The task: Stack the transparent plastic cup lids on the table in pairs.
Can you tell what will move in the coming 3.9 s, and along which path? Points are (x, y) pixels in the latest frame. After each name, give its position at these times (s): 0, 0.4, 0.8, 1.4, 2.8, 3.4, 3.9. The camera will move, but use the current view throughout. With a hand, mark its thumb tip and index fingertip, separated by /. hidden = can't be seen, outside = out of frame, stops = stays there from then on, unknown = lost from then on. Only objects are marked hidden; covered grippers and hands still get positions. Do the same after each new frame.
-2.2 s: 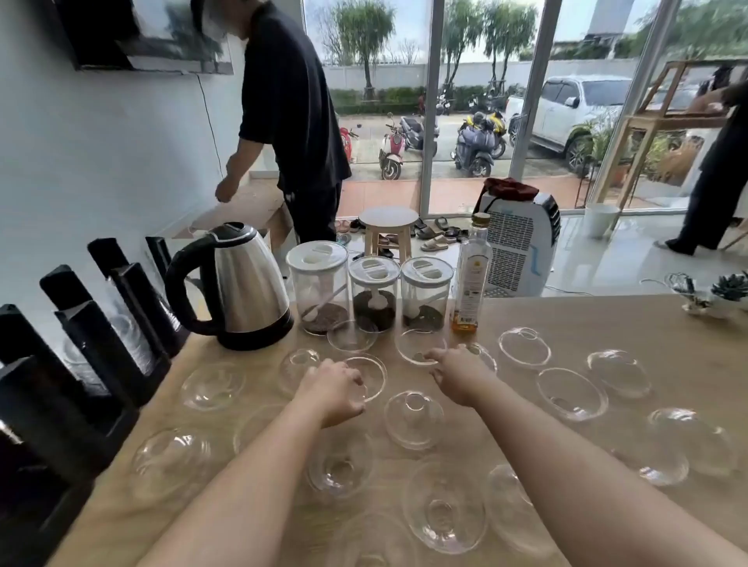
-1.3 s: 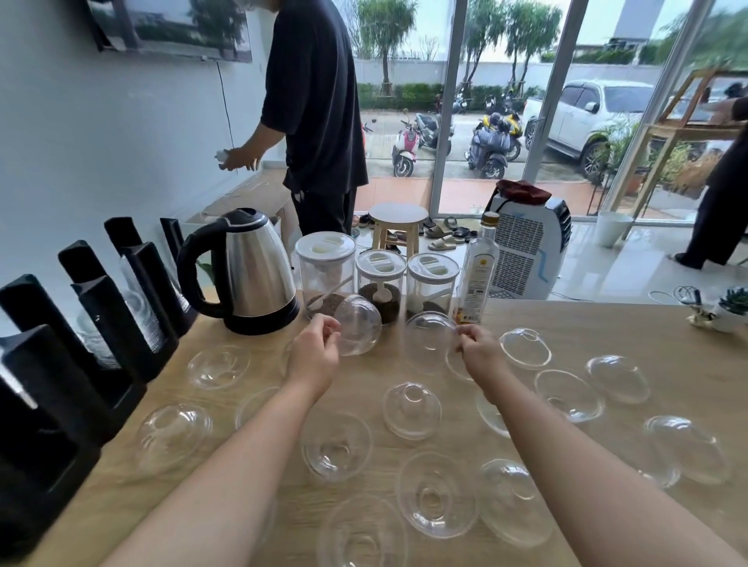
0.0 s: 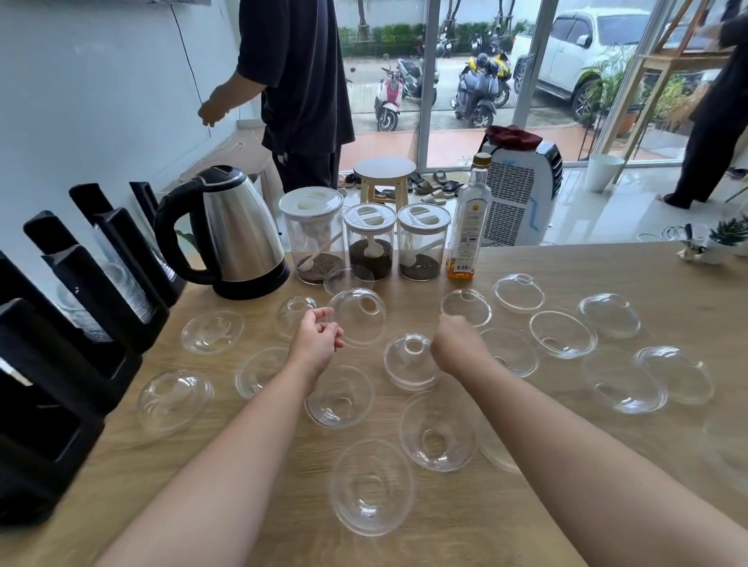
clear plastic dome lid: (356, 317) (405, 334) (407, 342) (406, 355) hidden hidden hidden
clear plastic dome lid: (466, 307) (466, 307) (466, 307) (466, 307) hidden (356, 267) (350, 287)
clear plastic dome lid: (508, 353) (508, 353) (508, 353) (508, 353) (509, 328) (413, 327) (409, 349)
left hand: (332, 323)/(334, 310) (375, 334)/(379, 319) (391, 335)/(385, 325) (384, 354)/(384, 338) (460, 297)/(457, 286) (366, 289)/(342, 285) (363, 306)/(339, 302)
right hand: (448, 336)/(444, 331) (429, 321)/(427, 324) (410, 351)/(424, 321) (408, 377)/(400, 329) (498, 328)/(495, 330) (442, 327)/(433, 324) (441, 350)/(437, 346)

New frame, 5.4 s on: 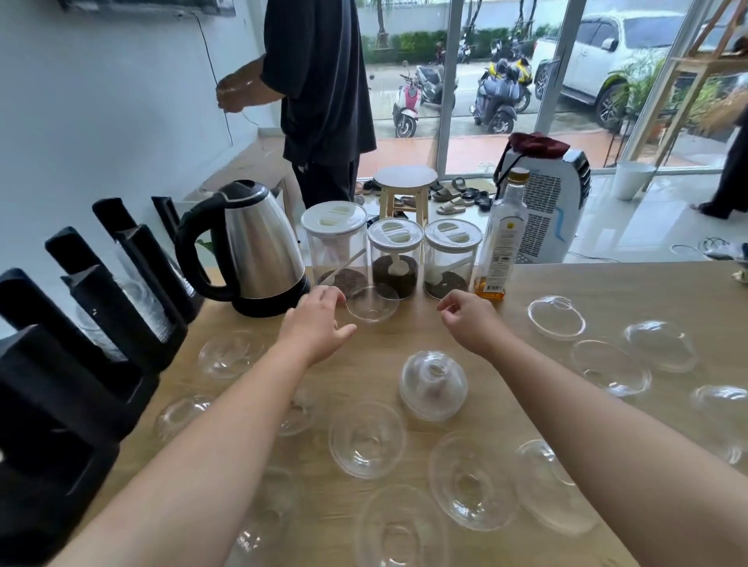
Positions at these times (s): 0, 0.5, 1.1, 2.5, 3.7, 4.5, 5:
clear plastic dome lid: hidden (326, 338) (326, 322) (372, 345) (434, 371) hidden hidden
clear plastic dome lid: (373, 303) (369, 302) (379, 296) (432, 372) hidden hidden hidden
left hand: (356, 323)/(342, 297) (329, 342)/(319, 330) (326, 326)/(316, 322) (375, 356)/(362, 350) (445, 383)/(438, 357) (238, 368)/(231, 344) (221, 377)/(227, 377)
right hand: (443, 309)/(437, 309) (377, 318)/(370, 313) (399, 284)/(389, 285) (470, 373)/(463, 372) (503, 364)/(496, 365) (290, 408)/(292, 391) (299, 410)/(291, 410)

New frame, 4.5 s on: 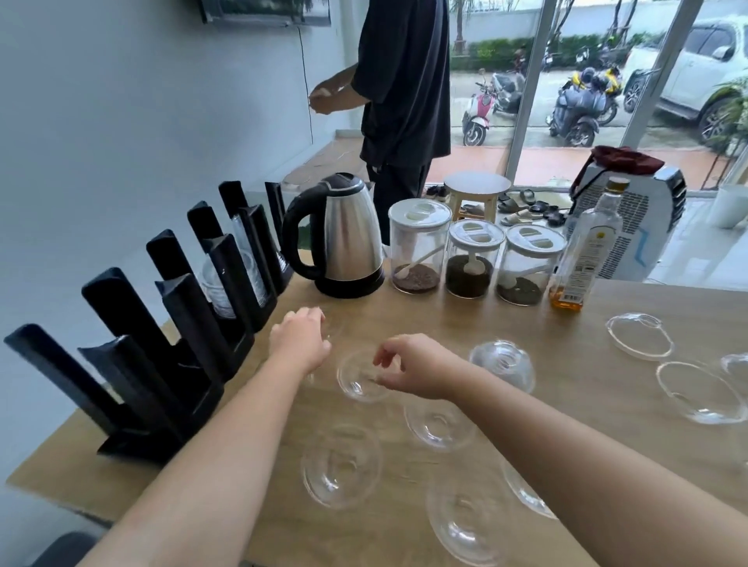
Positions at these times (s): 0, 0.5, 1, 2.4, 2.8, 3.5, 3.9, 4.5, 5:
clear plastic dome lid: (318, 333) (317, 334) (363, 294) (441, 327) (465, 324) (498, 358) (497, 361) hidden hidden
clear plastic dome lid: (367, 374) (364, 368) (432, 310) (500, 365) (500, 366) hidden hidden hidden hidden
clear plastic dome lid: (276, 381) (276, 381) (276, 381) (276, 381) (276, 381) (276, 381) (276, 381) (276, 381) (294, 383)
clear plastic dome lid: (441, 417) (441, 417) (441, 417) (441, 417) (441, 417) (441, 417) (441, 417) (441, 417) (421, 401)
left hand: (326, 337)/(321, 315) (310, 343)/(313, 344) (344, 295)/(349, 286) (414, 336)/(416, 322) (437, 336)/(436, 320) (470, 353)/(469, 345) (469, 356)/(465, 350) (316, 361)/(308, 343) (302, 392)/(290, 373)
right hand: (376, 375)/(376, 362) (378, 380)/(370, 380) (461, 307)/(452, 290) (533, 371)/(531, 370) (544, 334)/(537, 337) (536, 363)/(532, 364) (538, 365)/(534, 368) (403, 385)/(425, 389) (416, 424)/(425, 425)

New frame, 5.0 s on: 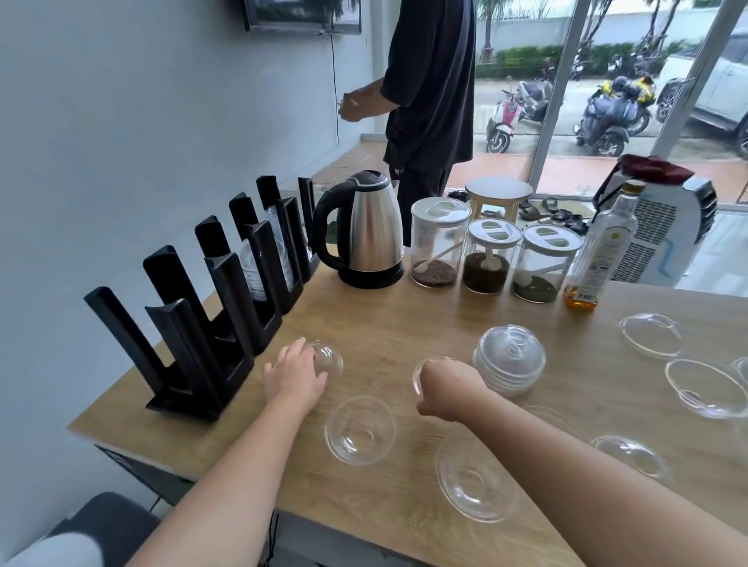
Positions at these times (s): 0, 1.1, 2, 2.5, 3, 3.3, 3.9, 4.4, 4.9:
clear plastic dome lid: (317, 362) (441, 331) (440, 331) (508, 329) (496, 342) (491, 342) hidden hidden hidden
clear plastic dome lid: (435, 381) (513, 349) (511, 348) hidden hidden hidden hidden hidden hidden
stack of clear dome lids: (510, 360) (510, 360) (510, 360) (510, 360) (510, 360) (501, 349) (497, 343) stops
left hand: (326, 367)/(315, 350) (456, 342)/(445, 332) (456, 338)/(445, 329) (531, 338)/(520, 322) (517, 351)/(510, 321) (487, 319)/(476, 307) (472, 320)/(477, 328) (475, 320)/(477, 320) (384, 335)/(387, 334)
right hand: (429, 399)/(438, 399) (549, 352)/(542, 352) (555, 348)/(549, 348) (579, 329)/(568, 328) (533, 345)/(531, 336) (531, 342)/(527, 339) (523, 340)/(521, 340) (522, 346)/(521, 343) (485, 329)/(480, 329)

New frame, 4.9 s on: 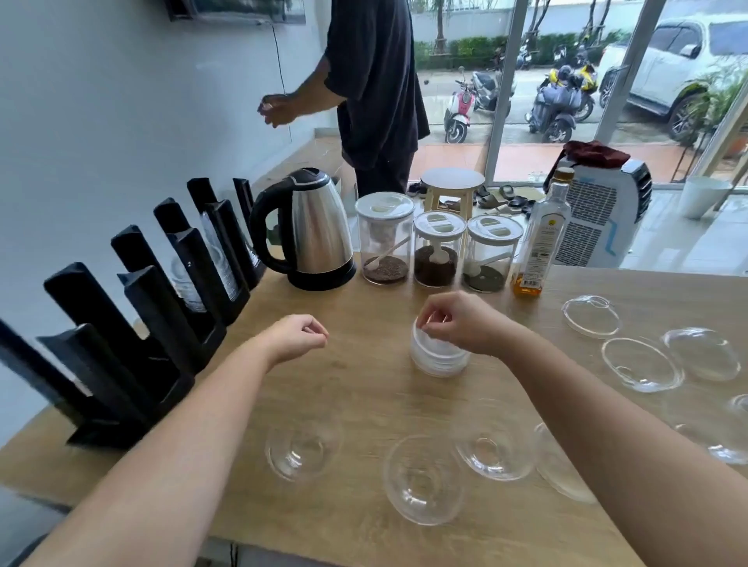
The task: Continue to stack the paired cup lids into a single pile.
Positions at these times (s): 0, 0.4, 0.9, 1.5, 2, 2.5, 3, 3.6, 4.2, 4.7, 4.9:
clear plastic dome lid: (303, 445) (298, 448) (293, 418) (293, 377) (335, 327) (338, 314) (357, 301) (447, 320) (445, 321) (445, 320) hidden
clear plastic dome lid: (424, 479) (423, 478) (367, 420) (371, 359) (438, 296) (437, 327) (441, 326) hidden hidden hidden hidden
left hand: (325, 342)/(328, 339) (302, 426)/(295, 412) (280, 387)/(286, 392) (280, 352)/(288, 359) (333, 296)/(328, 300) (357, 306)/(329, 292) (379, 320)/(345, 287) (448, 348)/(457, 291) (448, 352)/(422, 300) (444, 341)/(420, 305) (443, 335)/(413, 300)
right hand: (423, 327)/(418, 328) (400, 465)/(381, 436) (379, 387)/(386, 385) (377, 336)/(379, 338) (420, 320)/(438, 292) (429, 353)/(424, 316) (440, 334)/(447, 304) (488, 325)/(489, 319) (472, 320)/(472, 313) (467, 316)/(460, 309) (474, 312)/(472, 300)

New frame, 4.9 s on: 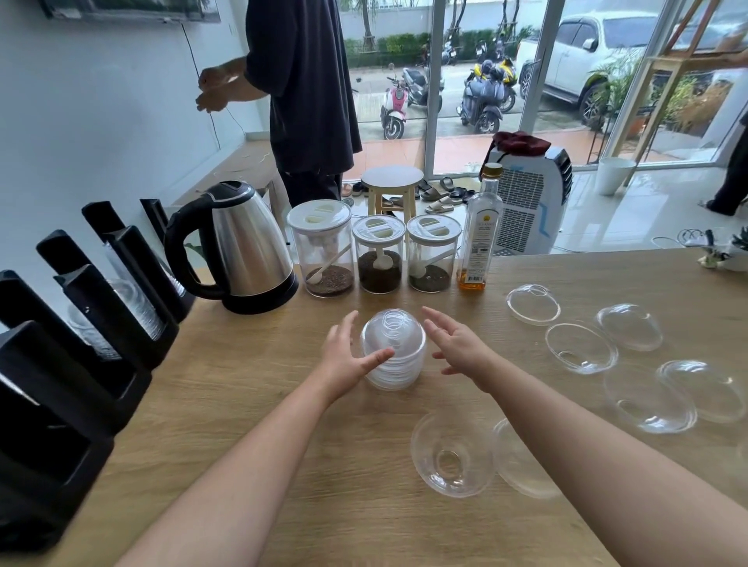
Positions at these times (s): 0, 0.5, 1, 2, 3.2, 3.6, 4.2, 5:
clear plastic dome lid: (453, 452) (453, 452) (450, 451) (381, 286) (395, 334) hidden hidden hidden
clear plastic dome lid: (526, 458) (526, 458) (533, 458) (490, 349) (417, 294) (392, 325) (389, 332) hidden
left hand: (395, 349)/(361, 314) (430, 418)/(399, 427) (423, 422)/(424, 422) (387, 267)/(374, 254) (389, 345)/(369, 288) (381, 354)/(365, 299) (376, 351)/(369, 313) (538, 302)/(537, 266)
right hand: (423, 320)/(421, 306) (514, 413)/(514, 398) (527, 471)/(536, 452) (472, 348)/(500, 345) (407, 309)/(428, 296) (376, 337)/(392, 315) (375, 347)/(381, 300) (631, 312)/(636, 293)

